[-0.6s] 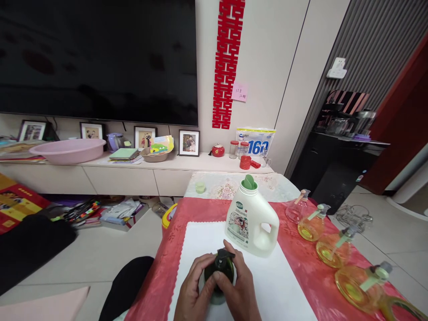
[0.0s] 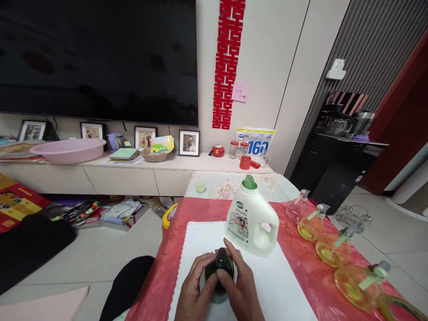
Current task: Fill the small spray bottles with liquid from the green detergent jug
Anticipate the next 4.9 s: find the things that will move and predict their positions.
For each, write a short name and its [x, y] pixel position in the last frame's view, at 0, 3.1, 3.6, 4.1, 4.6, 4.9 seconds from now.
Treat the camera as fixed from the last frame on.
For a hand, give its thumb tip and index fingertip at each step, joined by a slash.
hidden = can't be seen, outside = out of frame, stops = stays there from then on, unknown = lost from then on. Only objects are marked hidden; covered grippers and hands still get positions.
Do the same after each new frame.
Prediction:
dark green bottle: [219, 277] [315, 271] stops
black pump head with tube: [222, 256] [328, 255] [332, 255] stops
left hand: [215, 272]/[216, 259] [220, 302]/[221, 274] [220, 301]/[220, 274] [221, 302]/[223, 276] [216, 295]/[221, 280] [211, 291]/[219, 281]
right hand: [222, 271]/[224, 242] [304, 271]/[335, 260] [307, 273]/[338, 270] [314, 299]/[342, 295] [236, 285]/[233, 273] [234, 289]/[229, 279]

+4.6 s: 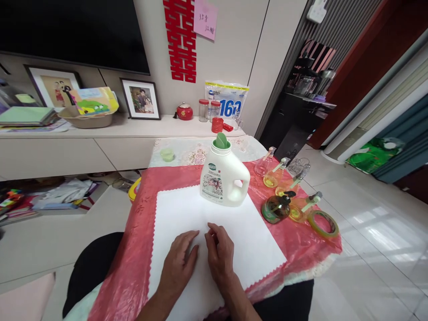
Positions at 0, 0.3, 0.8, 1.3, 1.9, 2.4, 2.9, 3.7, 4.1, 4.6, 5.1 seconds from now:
left hand: [194, 246]/[198, 233] [189, 245]/[195, 235] [190, 241]/[194, 232] [190, 245]/[187, 219] [180, 246]/[180, 223] stops
right hand: [211, 235]/[208, 227] [210, 238]/[204, 233] [207, 237]/[201, 233] [207, 239]/[211, 219] stops

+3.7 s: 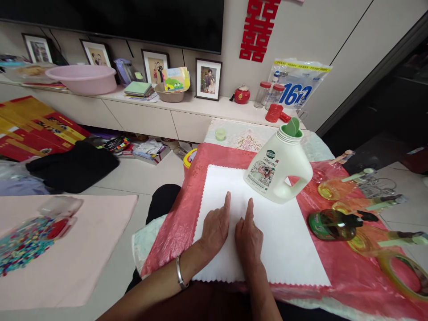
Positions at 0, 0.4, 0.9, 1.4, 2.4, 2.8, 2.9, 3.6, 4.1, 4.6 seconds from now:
pale detergent jug with green spout: [278, 166] [278, 166] [278, 166] [278, 166] [278, 166] [274, 167] [271, 167] [253, 199] [260, 197] [261, 194]
left hand: [219, 215]/[225, 193] [220, 215]/[226, 193] [220, 215]/[225, 193] [219, 215]/[226, 193] [222, 215]/[221, 195] [225, 213]/[221, 196] [226, 213]/[221, 196] [267, 205]/[245, 170] [264, 203]/[248, 174] [263, 206]/[252, 178]
right hand: [245, 222]/[252, 202] [245, 221]/[252, 201] [245, 221]/[252, 201] [245, 221]/[252, 201] [261, 213]/[265, 199] [293, 180]/[303, 172] [291, 174]/[294, 175] [276, 205]/[281, 208] [273, 193]/[286, 164] [257, 177]/[264, 158]

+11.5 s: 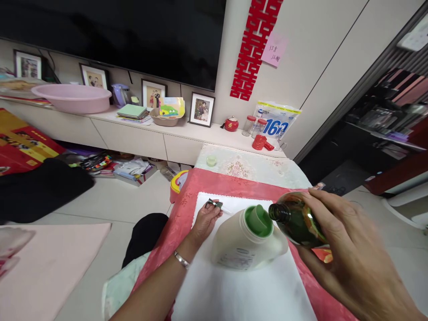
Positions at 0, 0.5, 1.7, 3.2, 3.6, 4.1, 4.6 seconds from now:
dark green bottle: [302, 220] [301, 217] [302, 211] stops
right hand: [304, 231]/[300, 200] [308, 227]/[294, 197] [313, 218]/[295, 196] [318, 220]/[292, 195] [319, 221]/[293, 196] [314, 217]/[292, 195] [314, 218]/[291, 197]

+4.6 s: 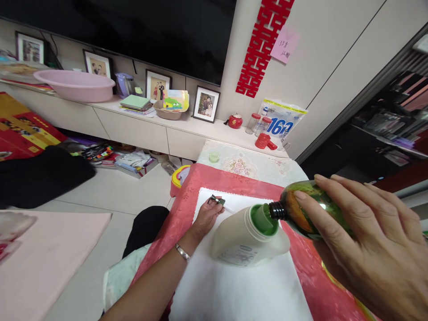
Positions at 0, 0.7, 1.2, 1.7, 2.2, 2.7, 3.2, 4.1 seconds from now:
dark green bottle: [314, 210] [315, 209] [317, 208] [322, 206] [324, 202] [325, 201] [325, 199] [329, 202]
right hand: [323, 220]/[302, 197] [327, 221]/[301, 197] [334, 220]/[300, 198] [343, 222]/[298, 201] [334, 208]/[293, 197] [328, 209]/[292, 198] [318, 213]/[287, 203] [322, 214]/[285, 204]

